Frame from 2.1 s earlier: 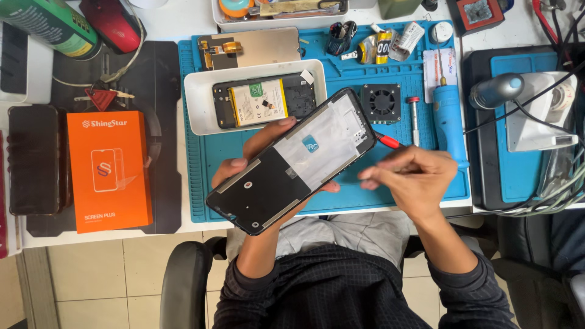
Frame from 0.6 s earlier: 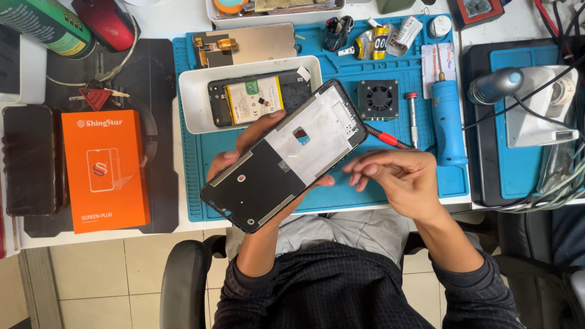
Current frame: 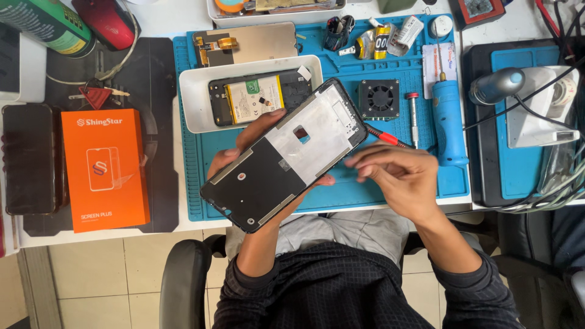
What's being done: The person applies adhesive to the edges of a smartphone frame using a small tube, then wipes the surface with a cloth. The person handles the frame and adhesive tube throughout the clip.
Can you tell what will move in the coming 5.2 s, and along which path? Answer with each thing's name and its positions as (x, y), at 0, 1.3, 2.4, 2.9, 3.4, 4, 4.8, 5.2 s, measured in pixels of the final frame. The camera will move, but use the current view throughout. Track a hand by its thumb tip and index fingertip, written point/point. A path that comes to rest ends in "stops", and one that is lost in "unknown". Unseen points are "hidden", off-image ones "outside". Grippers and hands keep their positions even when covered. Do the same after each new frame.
black and silver phone frame: (284, 155) (290, 175) (286, 177) (283, 178) (272, 178) (278, 181) (283, 177) (279, 185)
left hand: (300, 197)/(268, 121) (277, 208)/(257, 144) (234, 171)/(275, 139) (224, 168)/(246, 141) (317, 216)/(234, 152) (316, 224)/(238, 158) (327, 218)/(249, 153) (233, 175)/(275, 145)
right hand: (366, 166)/(361, 166) (349, 258)/(352, 190) (350, 226)/(362, 170) (383, 239)/(396, 172) (386, 238)/(387, 168) (384, 238)/(377, 172) (391, 233)/(376, 168) (398, 213)/(390, 140)

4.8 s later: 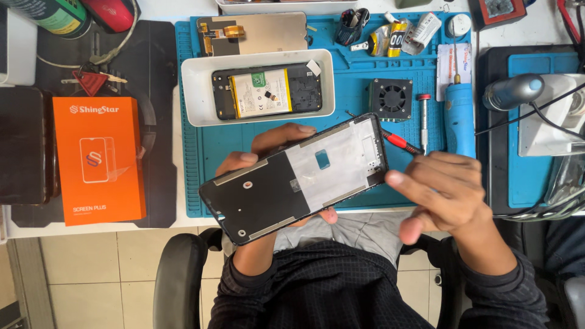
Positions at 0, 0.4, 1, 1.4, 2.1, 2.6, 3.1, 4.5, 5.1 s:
black and silver phone frame: (293, 178) (287, 184) (283, 189) (287, 186) (287, 188) (285, 188) (286, 188) (242, 206) (292, 177)
left hand: (336, 221)/(259, 152) (240, 173)/(285, 142) (236, 181)/(287, 148) (230, 202)/(288, 158) (231, 205)/(280, 159) (231, 204)/(283, 161) (228, 203)/(285, 160) (289, 219)/(216, 144) (325, 203)/(260, 138)
right hand: (402, 239)/(389, 171) (409, 218)/(405, 141) (360, 234)/(376, 158) (377, 252)/(396, 174) (357, 253)/(375, 182) (357, 240)/(377, 185) (391, 197)/(406, 143) (425, 82)/(415, 86) (416, 6)/(428, 8)

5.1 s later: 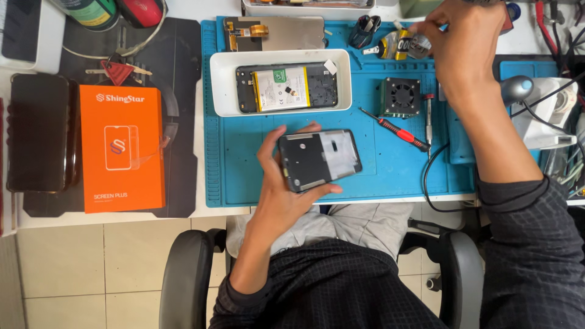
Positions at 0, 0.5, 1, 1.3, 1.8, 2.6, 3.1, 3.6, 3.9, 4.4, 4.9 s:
black and silver phone frame: (319, 160) (302, 156) (312, 151) (312, 151) (312, 151) (312, 151) (312, 151) (323, 157) (334, 133) (372, 88) (383, 93)
yellow adhesive tube: (396, 46) (392, 46) (389, 117) (376, 163) (351, 187) (365, 192) (427, 138) (454, 130) (434, 147) (418, 220) (404, 198)
small white tube cap: (398, 26) (393, 25) (351, 126) (348, 159) (325, 176) (234, 149) (247, 128) stops
left hand: (342, 190)/(286, 126) (292, 188)/(257, 138) (322, 178)/(302, 132) (348, 177)/(350, 165) (321, 164)/(320, 171) (224, 134)/(239, 160) (277, 186)/(227, 124) (296, 193)/(244, 108) (316, 171)/(271, 62) (292, 47)/(387, 19) (313, 44)/(414, 33)
right hand: (420, 21)/(431, 22) (392, 38)/(408, 23) (383, 128)/(398, 107) (363, 179)/(361, 153) (351, 190)/(353, 178) (361, 180)/(365, 178) (407, 147)/(414, 126) (440, 139)/(434, 124) (424, 157)/(416, 142) (391, 218)/(410, 203) (378, 189)/(395, 180)

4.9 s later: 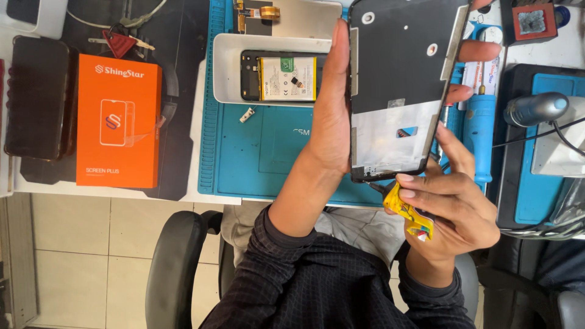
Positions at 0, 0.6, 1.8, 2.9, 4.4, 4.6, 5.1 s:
black and silver phone frame: (400, 91) (408, 93) (411, 94) (412, 92) (414, 91) (414, 91) (341, 81)
yellow adhesive tube: (407, 211) (395, 208) (398, 207) (400, 206) (399, 205) (412, 205) (558, 165)
left hand: (328, 27)/(448, 25) (340, 30)/(456, 12) (350, 31)/(459, 17) (352, 26)/(461, 14) (353, 29)/(464, 13) (355, 29)/(459, 20) (262, 45)/(349, 17)
right hand: (380, 196)/(401, 190) (367, 198)/(390, 187) (379, 189)/(396, 185) (381, 191)/(399, 185) (374, 192)/(397, 184) (388, 189)/(409, 184) (541, 177)/(563, 146)

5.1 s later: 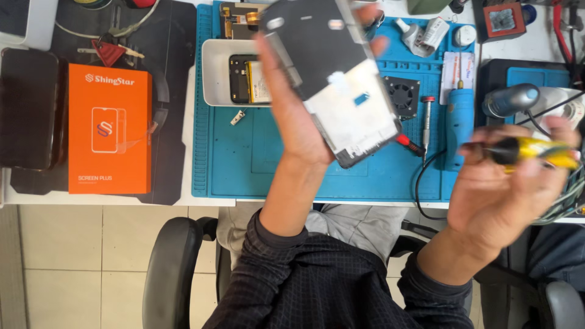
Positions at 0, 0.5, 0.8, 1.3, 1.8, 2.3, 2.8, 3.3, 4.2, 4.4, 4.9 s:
black and silver phone frame: (331, 80) (267, 131) (274, 145) (256, 158) (157, 177) (52, 141) (250, 141) (289, 127) (294, 125) (293, 121) (291, 115)
yellow adhesive tube: (536, 153) (373, 147) stops
left hand: (254, 49)/(335, 21) (161, 181)/(231, 84) (179, 203)/(240, 113) (166, 233)/(212, 132) (74, 239)/(68, 160) outside (162, 199)/(209, 104) (193, 168)/(265, 96) (191, 163)/(274, 97) (194, 161)/(272, 92) (193, 154)/(264, 86)
right hand: (521, 165)/(540, 135) (363, 157)/(386, 132) (391, 164)/(398, 161) (387, 174)/(390, 173) (387, 160)/(385, 160) (330, 240)/(340, 225) (375, 164)/(397, 169) (364, 156)/(366, 147) (391, 158)/(379, 147) (387, 153)/(375, 148) (370, 152)/(351, 157)

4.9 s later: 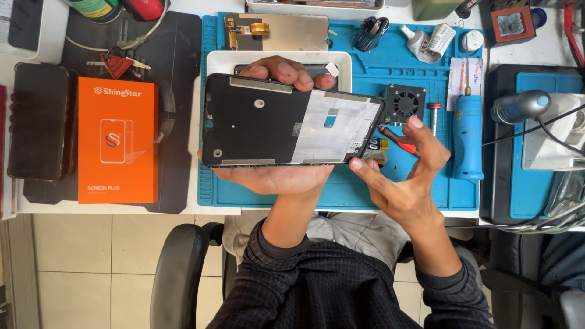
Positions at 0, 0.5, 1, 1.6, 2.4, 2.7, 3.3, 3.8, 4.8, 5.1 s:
black and silver phone frame: (292, 123) (290, 119) (291, 115) (286, 123) (296, 137) (314, 146) (355, 230) (390, 205) (395, 206) (389, 200)
left hand: (198, 164)/(265, 97) (198, 147)/(263, 92) (197, 134)/(261, 81) (198, 151)/(255, 95) (199, 151)/(271, 112) (225, 146)/(299, 120) (324, 207)/(375, 220) (374, 231)/(412, 178) (383, 239)/(383, 223) (379, 231)/(388, 218)
right hand: (372, 157)/(352, 162) (373, 156)/(365, 159) (373, 150)/(363, 156) (362, 166)/(355, 165) (343, 202)/(469, 164) (348, 192)/(485, 158) (419, 246)/(527, 196) (438, 153)/(473, 156) (428, 170)/(463, 171) (407, 170)/(416, 172)

